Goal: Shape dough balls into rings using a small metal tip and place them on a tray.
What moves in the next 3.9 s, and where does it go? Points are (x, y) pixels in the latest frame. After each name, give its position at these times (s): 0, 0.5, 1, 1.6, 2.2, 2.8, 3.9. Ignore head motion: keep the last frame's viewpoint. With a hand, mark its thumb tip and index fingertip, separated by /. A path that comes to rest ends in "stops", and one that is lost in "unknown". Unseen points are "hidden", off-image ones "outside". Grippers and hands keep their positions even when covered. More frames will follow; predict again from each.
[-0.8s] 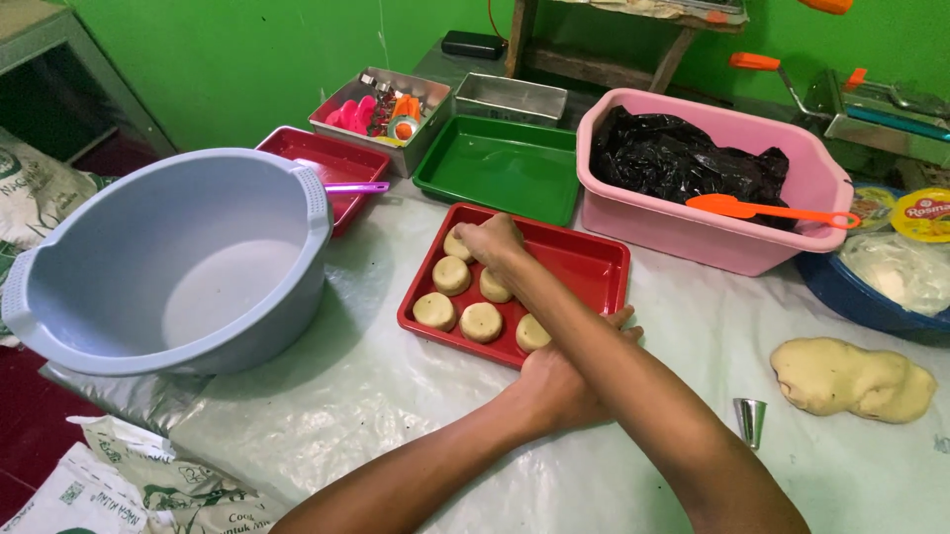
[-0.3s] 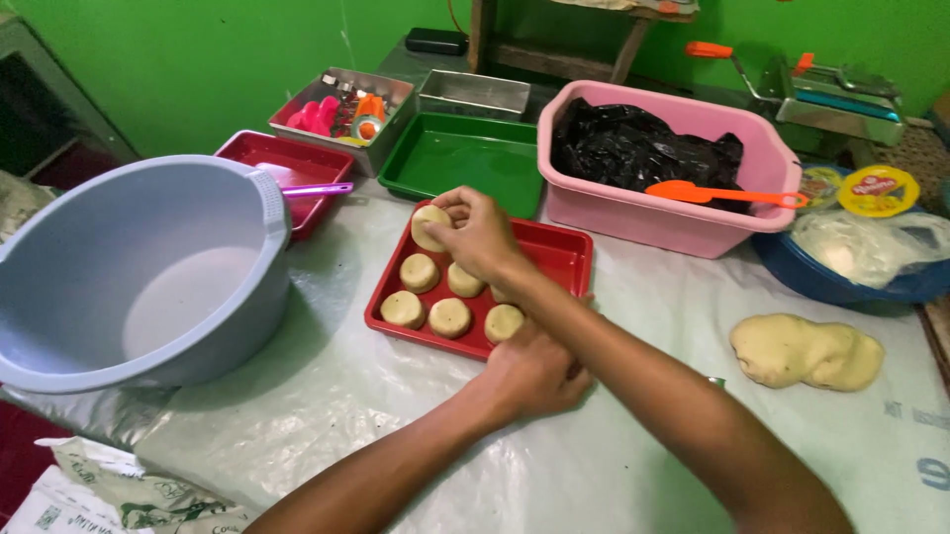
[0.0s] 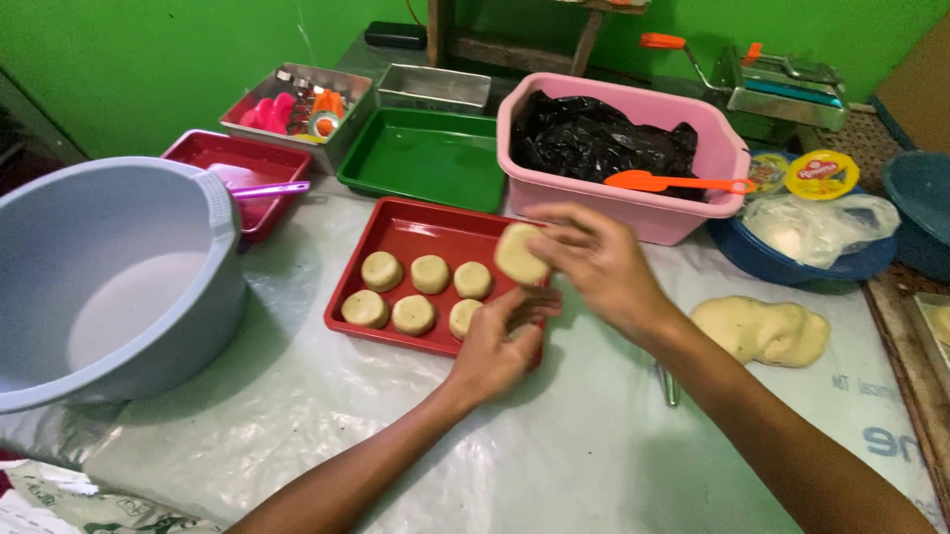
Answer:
round dough ball: (521, 254) (623, 331) (625, 361) (629, 374) (639, 400) (635, 409) (646, 398)
left hand: (537, 334)/(555, 303) (629, 321)/(626, 325) (647, 370)/(632, 344) (645, 381)/(633, 367) (650, 394)/(647, 392) (661, 405)/(651, 395) (650, 396)/(623, 345)
right hand: (528, 244)/(527, 209) (619, 370)/(627, 301) (613, 386)/(623, 333) (614, 386)/(622, 346) (604, 401)/(610, 380) (601, 420)/(604, 385) (614, 399)/(627, 386)

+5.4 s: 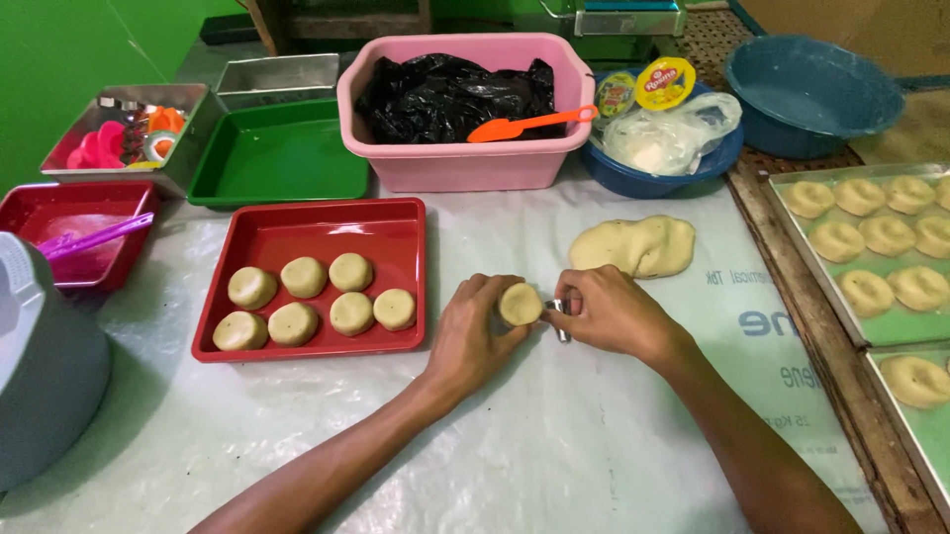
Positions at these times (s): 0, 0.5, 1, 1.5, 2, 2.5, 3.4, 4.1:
small metal piping tip: (560, 317) (542, 271) (522, 284) (525, 282) (524, 287) (524, 291) (516, 299) (514, 297)
left hand: (525, 328)/(520, 285) (536, 336)/(518, 293) (534, 339)/(518, 292) (535, 339)/(519, 293) (535, 340)/(521, 295) (534, 339)/(520, 295) (532, 328)/(516, 285) (504, 308)/(517, 291)
right hand: (548, 321)/(564, 309) (538, 281)/(537, 257) (527, 294)/(523, 278) (531, 290)/(527, 277) (532, 298)/(525, 284) (527, 293)/(523, 286) (519, 305)/(512, 284) (519, 301)/(512, 283)

